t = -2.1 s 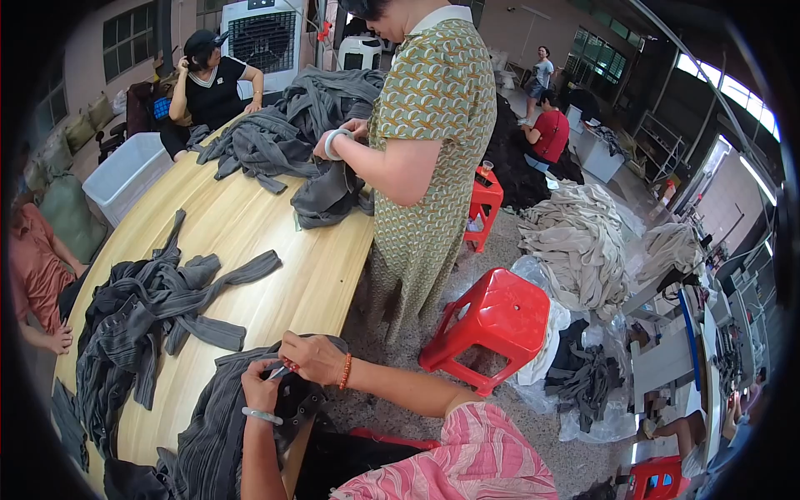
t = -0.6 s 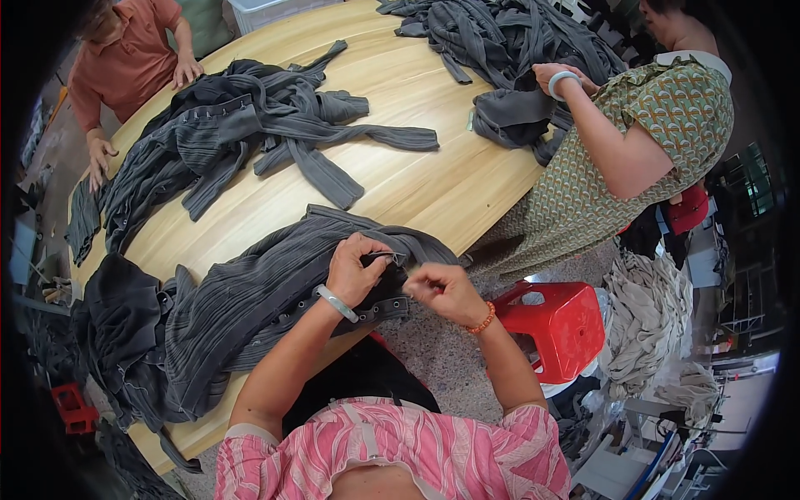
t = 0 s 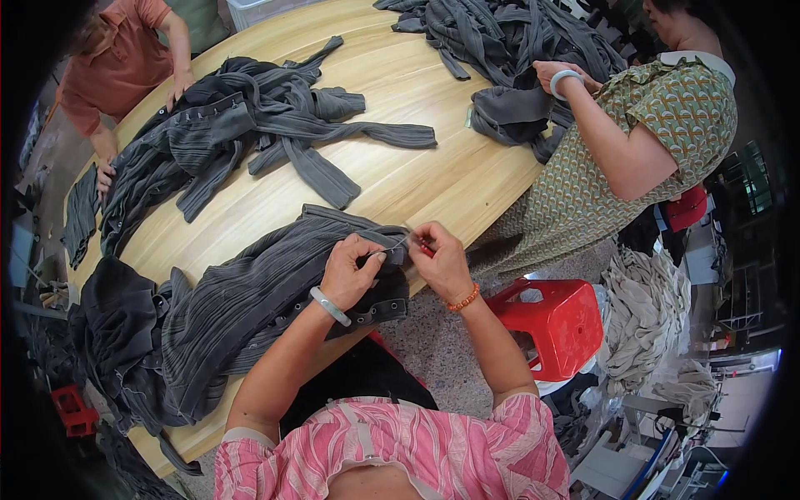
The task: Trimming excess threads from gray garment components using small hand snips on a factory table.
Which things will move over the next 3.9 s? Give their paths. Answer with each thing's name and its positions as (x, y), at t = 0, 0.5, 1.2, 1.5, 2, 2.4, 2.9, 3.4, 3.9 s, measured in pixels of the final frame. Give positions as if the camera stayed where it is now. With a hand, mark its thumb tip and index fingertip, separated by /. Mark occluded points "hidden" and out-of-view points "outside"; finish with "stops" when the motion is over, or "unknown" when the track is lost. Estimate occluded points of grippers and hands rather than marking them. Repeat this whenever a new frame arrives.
red-handled thread snips: (421, 245) (414, 264) (428, 260) (483, 331) (386, 258) (407, 242) (384, 257) (401, 257) (417, 258)
left hand: (382, 258)/(382, 254) (382, 257)/(382, 251) (382, 256)/(384, 251) (382, 258)/(384, 250) (373, 266)/(374, 227) (371, 266)/(373, 226) (363, 257)/(367, 219) (366, 257)/(368, 219) (306, 319)/(304, 277)
right hand: (408, 243)/(414, 238) (399, 261)/(404, 255) (414, 256)/(422, 251) (475, 336)/(483, 331) (383, 253)/(380, 238) (394, 239)/(396, 231) (377, 259)/(382, 248) (437, 342)/(440, 341) (411, 258)/(402, 239)

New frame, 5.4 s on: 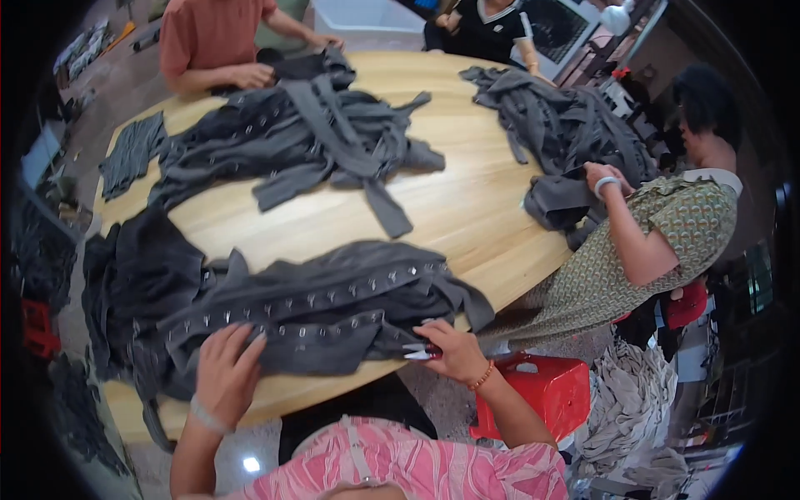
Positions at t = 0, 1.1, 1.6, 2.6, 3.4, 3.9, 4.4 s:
red-handled thread snips: (426, 354) (510, 307) (488, 277) (311, 318) (189, 335) (191, 338) (201, 338)
gray ribbed cardigan with metal hooks: (331, 310) (319, 319) (299, 324) (274, 326) (334, 298) (323, 303) (305, 312)
left hand: (253, 367)/(262, 340) (253, 365)/(251, 322) (222, 404)/(204, 390) (192, 340)/(191, 337) (188, 332)/(191, 323) (199, 338)/(192, 332) (199, 341)/(199, 335)
right hand: (421, 358)/(417, 329) (494, 304)/(487, 294) (474, 278)/(470, 271) (314, 314)/(287, 308) (202, 329)/(198, 323) (200, 334)/(197, 325) (206, 337)/(203, 327)

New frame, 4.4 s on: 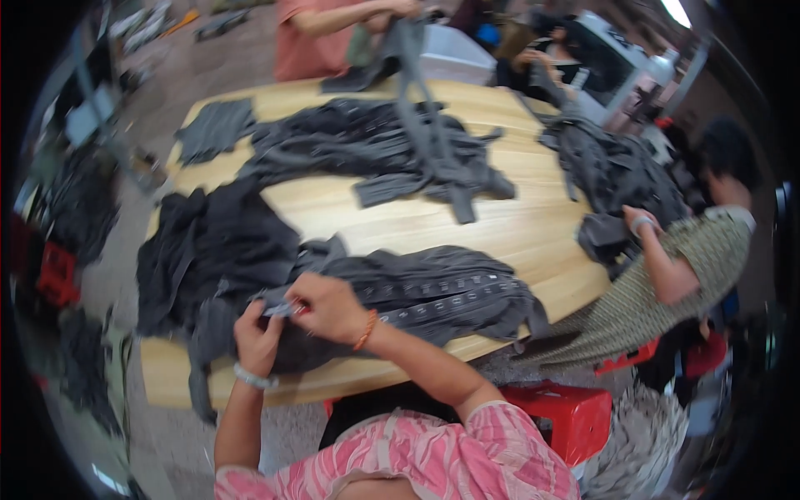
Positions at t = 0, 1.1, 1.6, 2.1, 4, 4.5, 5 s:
red-handled thread snips: (288, 309) (294, 306) (331, 321) (333, 325) (301, 334) (309, 338) (356, 310)
gray ribbed cardigan with metal hooks: (394, 300) (392, 297) (383, 301) (375, 304) stops
left hand: (279, 313)/(279, 308) (277, 325)/(278, 321) (274, 331)/(272, 325) (286, 342)/(280, 329) (274, 335)/(270, 328) (244, 350)/(240, 346) (267, 355)/(256, 341)
right hand: (293, 309)/(293, 299) (290, 309)/(292, 307) (327, 331)/(326, 300) (334, 337)/(330, 307) (306, 346)/(301, 321) (314, 346)/(309, 318) (350, 314)/(353, 299)

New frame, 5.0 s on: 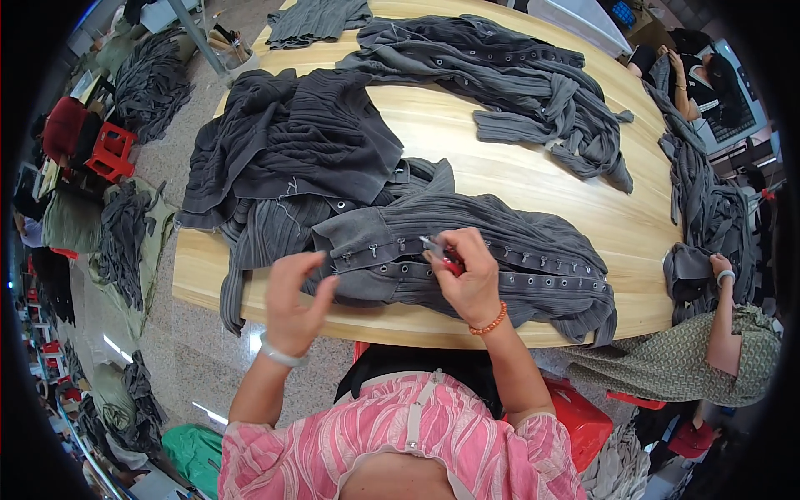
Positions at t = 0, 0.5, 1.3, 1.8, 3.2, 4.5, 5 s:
red-handled thread snips: (441, 255) (443, 258) (447, 262) (404, 261) (383, 253) (384, 265) (457, 239)
left hand: (323, 279)/(314, 261) (380, 253)/(384, 239) (366, 239)/(367, 233) (369, 250)/(367, 244) (356, 253)/(356, 246) (350, 258)/(349, 254) (225, 260)/(223, 263)
right hand: (433, 257)/(442, 242) (440, 264)/(441, 243) (445, 266)/(445, 248) (403, 274)/(413, 240) (385, 266)/(389, 241) (387, 277)/(390, 250) (446, 249)/(458, 228)

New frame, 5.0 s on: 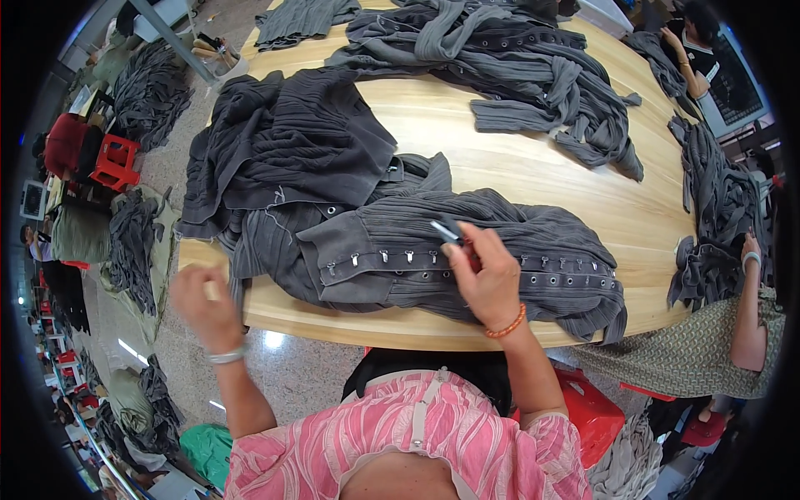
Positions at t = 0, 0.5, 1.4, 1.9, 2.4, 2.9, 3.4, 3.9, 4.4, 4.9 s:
red-handled thread snips: (455, 239) (488, 231) (486, 244) (495, 269) (424, 270) (427, 264) (402, 268) (505, 244) (527, 196) (548, 254)
left hand: (223, 271)/(221, 273) (369, 281)/(367, 269) (388, 261)/(391, 253) (389, 263)/(391, 254) (389, 263)/(391, 255) (386, 262)/(387, 256) (380, 262)/(382, 256) (334, 283)/(335, 265) (314, 280)/(322, 269) (368, 270)/(380, 250)
right hand: (444, 249)/(456, 226) (481, 238)/(489, 223) (476, 251)/(487, 229) (488, 278)/(501, 258) (424, 284)/(433, 255) (424, 279)/(435, 252) (402, 281)/(409, 254) (500, 252)/(510, 227) (533, 201)/(534, 188) (542, 256)/(548, 233)

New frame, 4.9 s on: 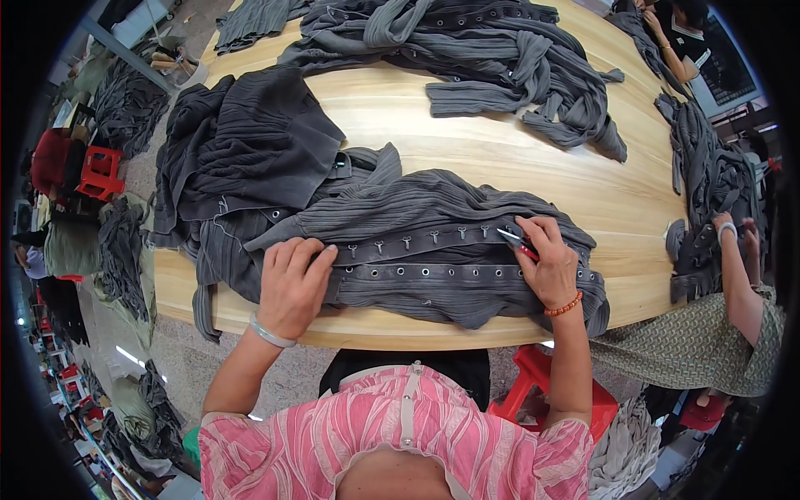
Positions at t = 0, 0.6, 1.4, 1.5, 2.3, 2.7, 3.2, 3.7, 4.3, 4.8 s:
red-handled thread snips: (520, 244) (553, 268) (549, 299) (548, 301) (464, 319) (457, 302) (462, 300) (460, 299) (451, 304) (421, 292)
left hand: (323, 270)/(332, 249) (314, 278)/(323, 256) (363, 295)/(368, 275) (365, 292)/(371, 273) (360, 293)/(363, 285) (364, 284)/(370, 269) (357, 284)/(363, 276) (391, 285)/(394, 269) (384, 286)/(390, 280) unknown
right hand: (514, 247)/(519, 222) (562, 271)/(555, 253) (550, 302)/(546, 278) (548, 302)/(544, 279) (457, 328)/(464, 296) (448, 314)/(456, 285) (449, 310)/(460, 283) (447, 309)/(459, 283) (440, 315)/(453, 284) (420, 304)/(428, 275)

